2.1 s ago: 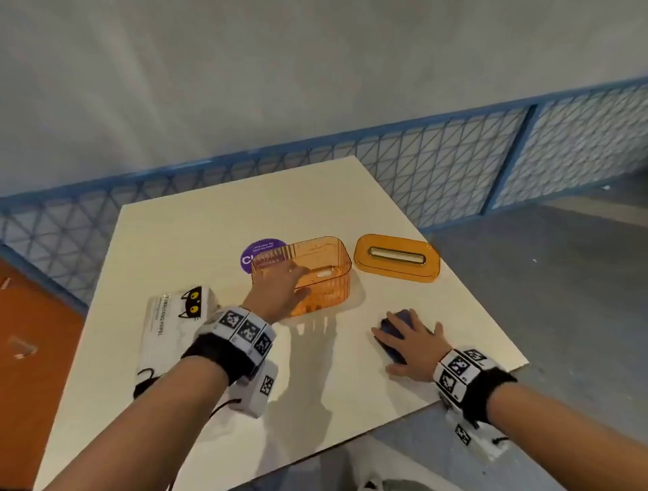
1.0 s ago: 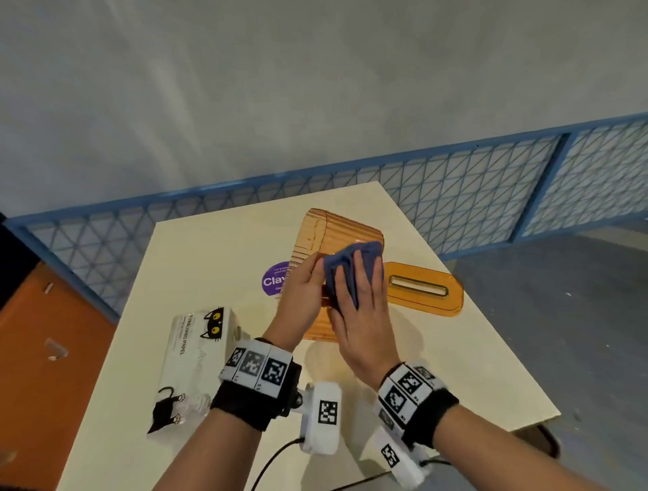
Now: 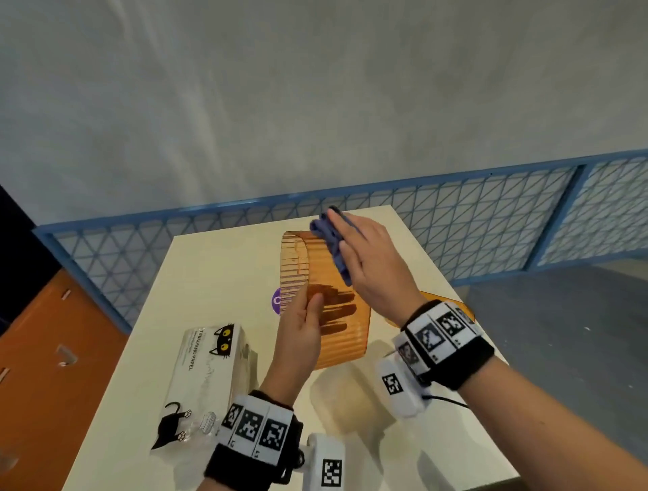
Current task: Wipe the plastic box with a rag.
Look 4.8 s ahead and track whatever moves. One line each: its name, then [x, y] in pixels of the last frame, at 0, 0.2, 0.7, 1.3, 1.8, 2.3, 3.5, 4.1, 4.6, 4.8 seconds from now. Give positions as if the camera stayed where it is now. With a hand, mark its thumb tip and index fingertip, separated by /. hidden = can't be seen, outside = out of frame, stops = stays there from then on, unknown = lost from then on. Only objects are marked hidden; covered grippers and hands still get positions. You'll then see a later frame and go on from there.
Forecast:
orange ribbed plastic box: [325, 298] [329, 310] [314, 334] [317, 327] [314, 324] [316, 320] [302, 295] [301, 290] [282, 303] [288, 302]
blue rag: [331, 241] [352, 253] [311, 291] [324, 268] [312, 292] [313, 288] [272, 240] [307, 220] [272, 260] [275, 237]
left hand: [316, 292]/[334, 286] [335, 313]/[343, 293] [318, 309]/[326, 289] [330, 321]/[333, 285] [312, 320]/[312, 286] [315, 325]/[324, 299] [298, 314]/[301, 286] [306, 319]/[310, 284] [289, 326]/[304, 307] [295, 333]/[308, 317]
right hand: [343, 238]/[331, 209] [361, 246]/[347, 229] [316, 297]/[290, 277] [323, 258]/[300, 242] [318, 295]/[287, 270] [314, 277]/[283, 259] [293, 256]/[261, 233] [315, 214]/[290, 185] [296, 274]/[254, 251] [296, 243]/[261, 216]

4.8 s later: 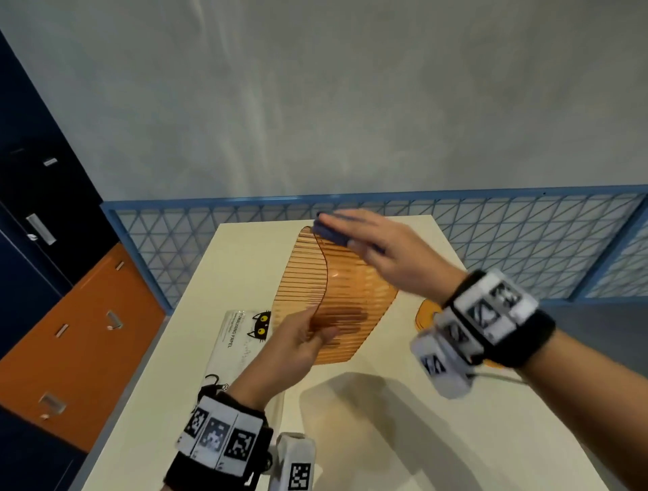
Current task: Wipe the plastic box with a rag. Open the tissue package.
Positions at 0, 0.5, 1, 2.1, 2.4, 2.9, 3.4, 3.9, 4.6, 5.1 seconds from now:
orange ribbed plastic box: [332, 296] [325, 297] [332, 308] [347, 314] [349, 334] [353, 338] [336, 340] [345, 333] stops
blue rag: [336, 232] [342, 234] [381, 268] [404, 362] [416, 382] [424, 382] [420, 383] stops
cat-print tissue package: [239, 349] [239, 349] [239, 349] [239, 349] [239, 349] [239, 349] [239, 349] [212, 373] [209, 379] [208, 384]
left hand: [336, 326]/[352, 311] [340, 326]/[360, 307] [326, 352]/[366, 345] [368, 329]/[383, 327] [363, 362]/[381, 355] [361, 367]/[375, 365] [308, 328]/[311, 306] [224, 403]/[229, 372] [189, 380]/[205, 367] [164, 397]/[177, 387]
right hand: [349, 240]/[320, 212] [354, 252]/[333, 218] [362, 252]/[339, 258] [445, 428]/[396, 383] [415, 413]/[402, 383] [415, 394]/[413, 383] [364, 355]/[359, 345] [294, 367]/[264, 351] [287, 362]/[263, 344] [300, 364]/[293, 372]

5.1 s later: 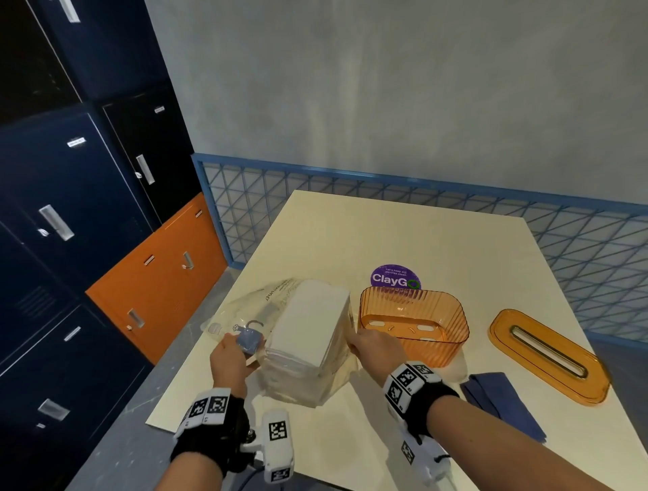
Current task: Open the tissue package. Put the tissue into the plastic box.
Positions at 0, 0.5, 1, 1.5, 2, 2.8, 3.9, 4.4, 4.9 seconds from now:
orange ribbed plastic box: [414, 324] [414, 324] [414, 324] [414, 324] [414, 324] [413, 324] [422, 340] stops
cat-print tissue package: [296, 341] [297, 341] [301, 336] [296, 335] [301, 338] [312, 332] stops
white tissue bunch: hidden hidden hidden hidden hidden hidden hidden [321, 289] [397, 301]
left hand: [237, 340]/[247, 333] [248, 278]/[241, 289] [249, 300]/[251, 322] [254, 321]/[262, 318] [233, 328]/[253, 322] [237, 357]/[232, 344] [325, 323]/[319, 318] [303, 301]/[305, 302] [389, 339]/[388, 315]
right hand: [364, 343]/[357, 348] [364, 344]/[358, 350] [369, 346]/[363, 353] [359, 345]/[359, 350] [363, 349]/[360, 353] [395, 317]/[387, 305] [485, 350]/[481, 349] [479, 322]/[488, 320] [405, 281]/[395, 282]

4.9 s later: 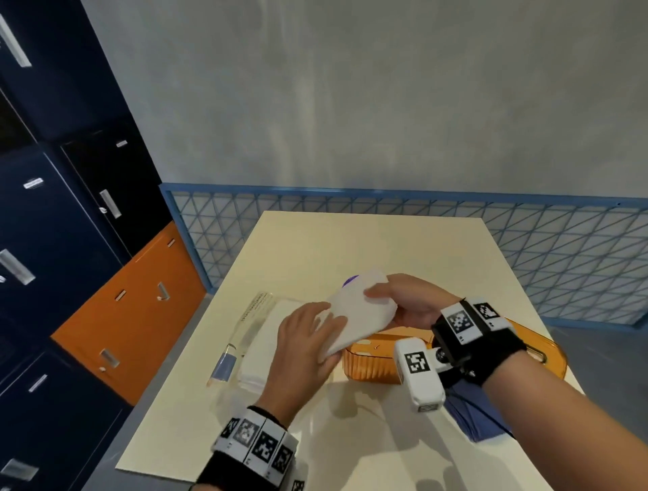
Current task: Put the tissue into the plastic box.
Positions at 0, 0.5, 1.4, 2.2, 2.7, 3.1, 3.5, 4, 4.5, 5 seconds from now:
white tissue bunch: [354, 310] [371, 306] [396, 344] [392, 345] [392, 345] [392, 345] [392, 345] [392, 345] [392, 345] hidden
white tissue bunch: hidden hidden hidden hidden hidden hidden [304, 280] [380, 301] [379, 302] [393, 333]
left hand: [349, 348]/[347, 324] [328, 307]/[324, 295] [363, 327]/[368, 311] [314, 319]/[304, 311] [306, 327]/[294, 327] [295, 340]/[295, 327] [284, 300]/[293, 285] [359, 321]/[354, 295] [333, 303]/[320, 287] [354, 323]/[354, 287]
right hand: [361, 290]/[354, 292] [398, 291]/[386, 287] [424, 332]/[423, 330] [444, 329]/[443, 314] [447, 342]/[441, 328] [449, 342]/[442, 325] [423, 299]/[423, 292] [394, 296]/[384, 284] [412, 298]/[401, 291] [427, 323]/[424, 333]

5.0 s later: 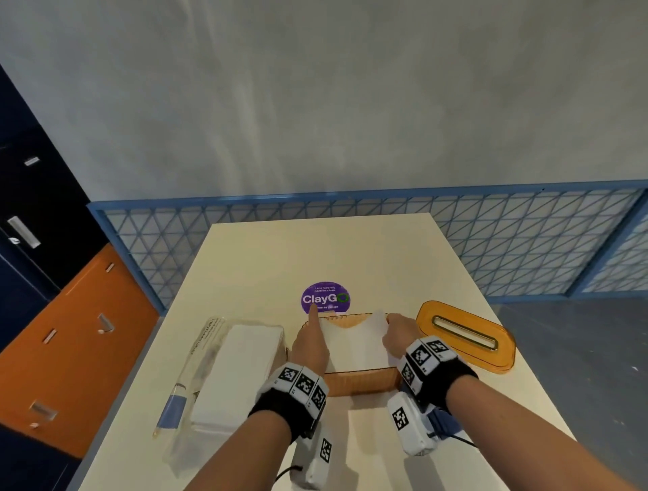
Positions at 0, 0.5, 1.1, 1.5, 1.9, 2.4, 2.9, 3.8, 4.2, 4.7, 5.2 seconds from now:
white tissue bunch: [354, 344] [355, 351] [352, 360] stops
white tissue bunch: hidden hidden hidden hidden hidden hidden [240, 348] [342, 309] [335, 315] [287, 316] [243, 356]
left hand: [314, 339]/[311, 300] [323, 346]/[326, 338] [299, 324]/[303, 312] [271, 371]/[242, 355] [263, 377]/[244, 349] [256, 360]/[244, 348] [237, 369]/[237, 349] [282, 329]/[284, 322] [291, 314]/[283, 310] [251, 314]/[245, 299] [209, 374]/[198, 359]
right hand: [387, 328]/[385, 338] [379, 338]/[374, 326] [399, 320]/[392, 305] [405, 343]/[396, 333] [405, 341]/[397, 336] [405, 342]/[395, 337] [406, 343]/[398, 334] [353, 296]/[341, 288] [358, 297]/[355, 302] [320, 302]/[317, 291] [284, 344]/[280, 333]

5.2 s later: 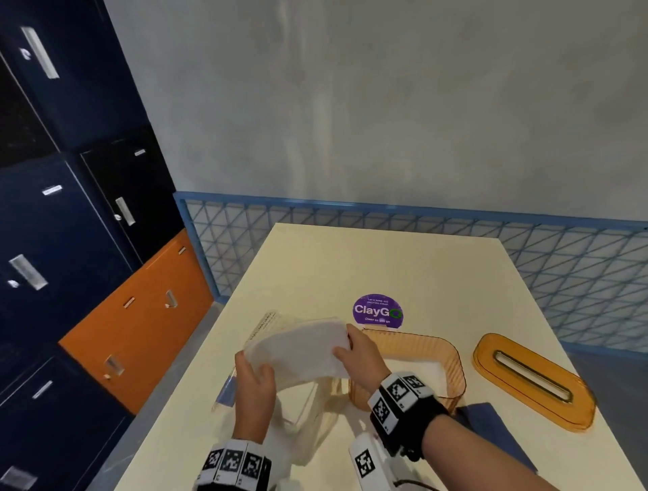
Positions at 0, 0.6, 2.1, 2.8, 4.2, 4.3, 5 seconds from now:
white tissue bunch: [299, 352] [414, 360] [402, 379] stops
white tissue bunch: hidden hidden hidden hidden [347, 333] [339, 343] [294, 364]
left hand: [266, 363]/[257, 347] [367, 346]/[363, 343] [320, 372]/[297, 353] [308, 365]/[299, 355] [301, 339]/[311, 337] [301, 343]/[303, 335] [260, 371]/[251, 355]
right hand: [338, 349]/[334, 337] [440, 357]/[437, 357] [463, 372]/[457, 348] [463, 373]/[456, 353] [369, 311]/[363, 303] [358, 324]/[351, 315] [336, 354]/[329, 334]

